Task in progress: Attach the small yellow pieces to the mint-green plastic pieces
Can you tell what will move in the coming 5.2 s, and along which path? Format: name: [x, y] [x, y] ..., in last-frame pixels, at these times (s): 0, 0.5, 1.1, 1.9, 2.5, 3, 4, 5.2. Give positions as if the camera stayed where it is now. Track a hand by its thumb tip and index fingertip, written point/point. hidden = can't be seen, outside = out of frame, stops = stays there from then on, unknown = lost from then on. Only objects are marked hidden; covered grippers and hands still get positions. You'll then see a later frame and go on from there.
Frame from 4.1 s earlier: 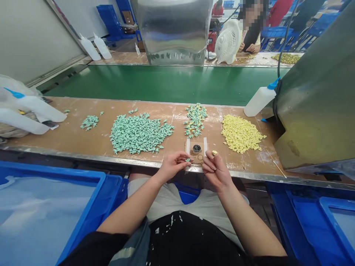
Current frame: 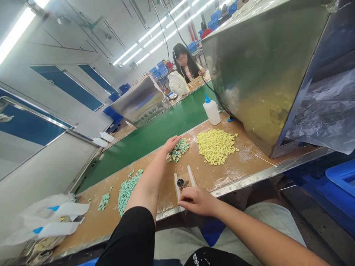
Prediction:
white glue bottle with blue nozzle: [212, 112] [212, 112] [212, 112] [212, 112] [212, 110] [195, 119] [195, 221] [182, 223]
pile of green-and-yellow plastic pieces: [179, 149] [183, 149] [186, 143] stops
left hand: [180, 137]/[182, 138] [182, 156]/[179, 142] [190, 146]/[185, 136] [180, 147]/[179, 142] [173, 155]/[173, 165] [165, 152]/[168, 161] [161, 150]/[168, 158] [162, 149]/[168, 158]
right hand: [179, 205]/[182, 207] [179, 204]/[183, 206] [179, 205]/[182, 207] [185, 202]/[186, 202] [207, 114]/[217, 103] [190, 123]/[202, 106] [195, 221]/[206, 210] [185, 216]/[201, 211]

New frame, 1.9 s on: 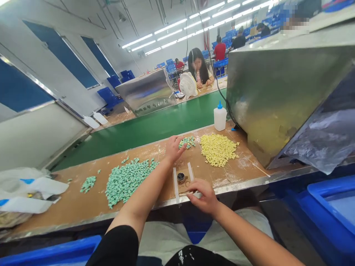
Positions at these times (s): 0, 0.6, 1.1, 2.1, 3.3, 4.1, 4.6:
white glue bottle with blue nozzle: [220, 118] [220, 116] [208, 120] [195, 213] [189, 213] [189, 213] [191, 206]
left hand: [185, 143]/[184, 139] [178, 148]/[175, 158] [170, 144]/[171, 154] [166, 142]/[171, 151] stops
right hand: [187, 193]/[186, 194] [215, 119]/[225, 111] [201, 123]/[215, 110] [191, 213]/[200, 206] [184, 206]/[196, 205] [184, 206]/[196, 205] [189, 210]/[198, 197]

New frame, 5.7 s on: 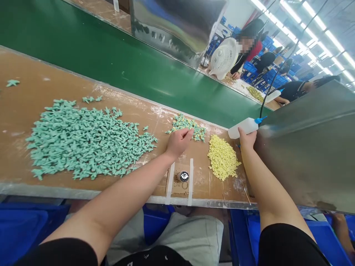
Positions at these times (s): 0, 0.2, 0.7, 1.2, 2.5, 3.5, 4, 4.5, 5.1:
mint-green plastic piece: hidden hidden hidden hidden hidden [197, 143] [199, 149] [202, 153] [201, 156]
small yellow piece: hidden hidden hidden hidden [205, 152] [189, 182] [186, 179] [203, 157] [202, 156]
left hand: [193, 130]/[187, 142] [194, 131]/[188, 143] [199, 137]/[189, 146] [207, 140]/[198, 155] [152, 142]/[156, 139] [199, 153]/[200, 147] [200, 154]/[200, 152] [200, 157]/[201, 154] [200, 158]/[199, 158]
right hand: [238, 129]/[247, 127] [236, 146]/[241, 141] [211, 171]/[211, 169] [203, 147]/[203, 145] [207, 155]/[202, 151] [193, 183]/[189, 183] [190, 181]/[186, 182] [204, 156]/[204, 155] [202, 158]/[203, 158]

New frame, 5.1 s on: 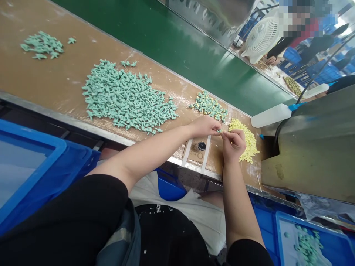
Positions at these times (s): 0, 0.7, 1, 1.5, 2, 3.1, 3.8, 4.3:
mint-green plastic piece: [220, 132] [219, 131] [211, 116] hidden hidden hidden hidden hidden
small yellow piece: hidden hidden hidden hidden hidden hidden [218, 139] [208, 149]
left hand: [219, 134]/[216, 134] [218, 132]/[214, 133] [214, 119]/[214, 122] [213, 110]/[206, 118] [208, 114]/[206, 109] [231, 126]/[218, 131] [224, 129]/[206, 130] [185, 115]/[183, 116]
right hand: [222, 132]/[222, 134] [224, 132]/[222, 132] [242, 133]/[241, 130] [228, 136]/[229, 134] [227, 137]/[228, 135] [224, 132]/[221, 128] [221, 140]/[218, 140] [211, 152]/[207, 152]

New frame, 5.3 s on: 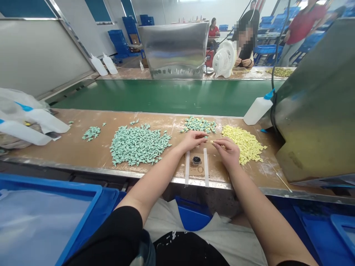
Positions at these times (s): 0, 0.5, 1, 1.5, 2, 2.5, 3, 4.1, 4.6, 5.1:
mint-green plastic piece: [206, 137] [208, 141] [208, 140] [208, 144] [209, 144] [195, 136] hidden hidden hidden hidden
mint-green plastic piece: hidden hidden hidden hidden hidden hidden hidden hidden [174, 146] [205, 137]
left hand: [208, 140]/[209, 137] [208, 144]/[209, 139] [209, 144]/[209, 143] [208, 147]/[209, 147] [207, 146]/[209, 146] [194, 138]/[196, 135] [206, 137]/[207, 140] [181, 145]/[177, 145] [172, 146]/[173, 146] [206, 138]/[205, 135]
right hand: [213, 143]/[211, 144] [211, 141]/[211, 142] [210, 141]/[209, 142] [209, 145]/[210, 148] [207, 148]/[212, 134] [224, 146]/[226, 145] [215, 143]/[217, 143] [205, 156]/[205, 156] [202, 162]/[200, 164] [204, 159]/[200, 161]

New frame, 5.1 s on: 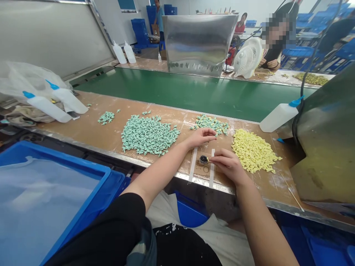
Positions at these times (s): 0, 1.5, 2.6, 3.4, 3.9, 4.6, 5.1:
mint-green plastic piece: [215, 137] [218, 144] [207, 134] hidden hidden hidden hidden
small yellow piece: [209, 159] [220, 144] hidden hidden hidden hidden hidden
small yellow piece: hidden hidden hidden [216, 146] [213, 155] [206, 160] [212, 157]
left hand: [217, 138]/[216, 135] [220, 146]/[218, 147] [209, 136]/[211, 130] [221, 142]/[213, 147] [198, 134]/[193, 135] [209, 131]/[206, 132] [216, 132]/[203, 134]
right hand: [212, 160]/[208, 161] [217, 147]/[218, 145] [228, 146]/[228, 147] [215, 145]/[216, 145] [213, 154]/[213, 155] [209, 162]/[206, 163] [212, 156]/[211, 157]

